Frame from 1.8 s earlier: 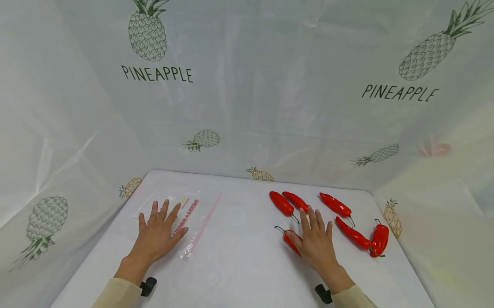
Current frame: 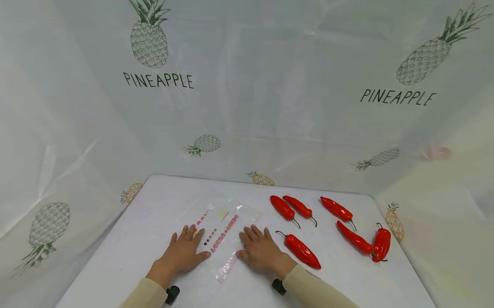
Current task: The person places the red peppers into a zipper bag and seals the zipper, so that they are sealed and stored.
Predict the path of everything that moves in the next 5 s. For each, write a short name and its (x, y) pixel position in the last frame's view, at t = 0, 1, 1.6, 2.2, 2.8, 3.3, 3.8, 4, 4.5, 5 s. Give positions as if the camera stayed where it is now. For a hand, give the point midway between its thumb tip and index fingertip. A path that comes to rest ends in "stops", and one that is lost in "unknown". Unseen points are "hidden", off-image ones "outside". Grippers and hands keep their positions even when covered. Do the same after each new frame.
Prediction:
right hand: (238, 248) (249, 253) (260, 244) (292, 235) (301, 237) (300, 237) (295, 241) (294, 241) (294, 245) (293, 246)

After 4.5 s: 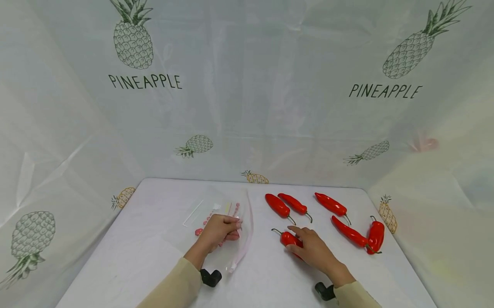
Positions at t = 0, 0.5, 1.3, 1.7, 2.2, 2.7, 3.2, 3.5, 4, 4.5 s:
clear zipper bag with pink seal: (211, 233) (207, 233) (203, 235) (202, 237) (203, 238) (206, 239) stops
red pepper: (294, 244) (292, 243) (288, 239) (281, 234) (257, 218) (245, 221) (243, 221) (237, 235) (242, 238) (247, 229)
left hand: (242, 227) (236, 224) (230, 225) (229, 226) (232, 226) (233, 225) (235, 221) (231, 217) stops
right hand: (290, 243) (289, 244) (289, 228) (283, 222) (265, 211) (248, 217) (245, 219) (239, 229) (244, 233) (252, 222)

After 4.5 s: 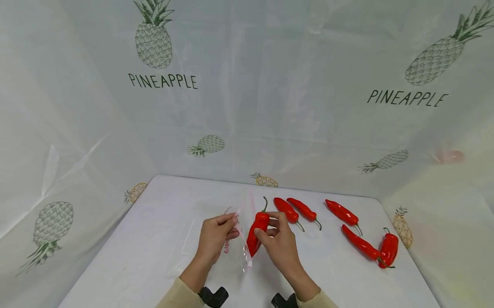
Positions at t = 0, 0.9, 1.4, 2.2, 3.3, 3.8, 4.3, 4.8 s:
clear zipper bag with pink seal: (216, 240) (218, 240) (222, 241) (226, 239) (228, 238) (229, 242) (226, 242) (225, 243)
red pepper: (257, 233) (251, 242) (248, 244) (251, 221) (230, 230) (224, 242) (222, 250) (219, 252)
left hand: (237, 219) (240, 221) (247, 226) (247, 221) (250, 229) (250, 231) (243, 226) (242, 229)
right hand: (261, 225) (257, 234) (252, 232) (251, 211) (254, 210) (249, 217) (266, 213) (292, 202)

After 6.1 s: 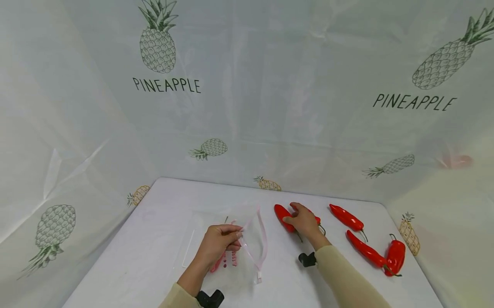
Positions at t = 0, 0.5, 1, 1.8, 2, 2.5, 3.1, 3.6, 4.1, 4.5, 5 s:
clear zipper bag with pink seal: (224, 247) (224, 246) (224, 247) (224, 247) (225, 247) (229, 245) (231, 244) (232, 242) stops
red pepper: (218, 254) (218, 253) (219, 253) (217, 253) (218, 253) (223, 248) (229, 245) (231, 241) (229, 244) stops
red pepper: (285, 218) (285, 221) (287, 220) (289, 221) (287, 221) (266, 232) (258, 235) (257, 232) (241, 239) (237, 243) (237, 243)
left hand: (243, 235) (242, 234) (243, 234) (244, 234) (245, 234) (249, 231) (253, 230) (247, 225) stops
right hand: (290, 214) (288, 218) (290, 217) (294, 215) (293, 215) (271, 227) (261, 229) (259, 226) (258, 227) (260, 224) (268, 221)

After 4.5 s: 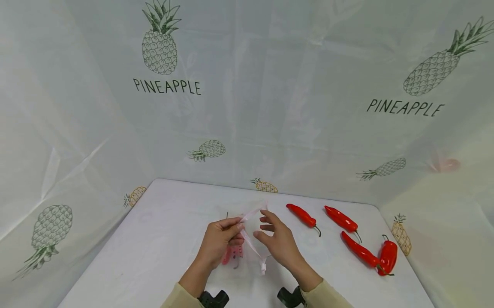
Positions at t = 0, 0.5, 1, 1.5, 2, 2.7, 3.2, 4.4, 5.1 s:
red pepper: (302, 215) (302, 215) (302, 215) (302, 215) (302, 215) (302, 215) (296, 221) (291, 219) (276, 224)
right hand: (258, 225) (266, 222) (297, 209) (309, 204) (308, 204) (310, 211) (297, 220) (292, 215) (279, 221)

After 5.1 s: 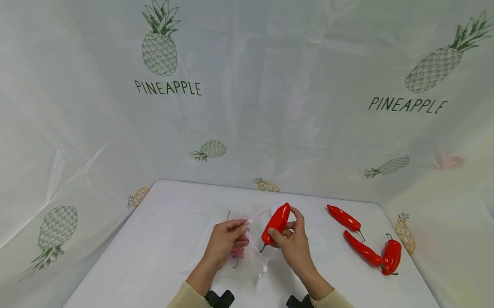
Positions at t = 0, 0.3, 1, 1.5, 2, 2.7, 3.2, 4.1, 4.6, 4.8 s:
red pepper: (276, 224) (268, 229) (260, 231) (259, 229) (251, 233) (251, 234) (249, 233) (246, 232) stops
right hand: (281, 220) (272, 225) (262, 229) (262, 227) (262, 226) (265, 229) (288, 225) (339, 224) (361, 233) (364, 237)

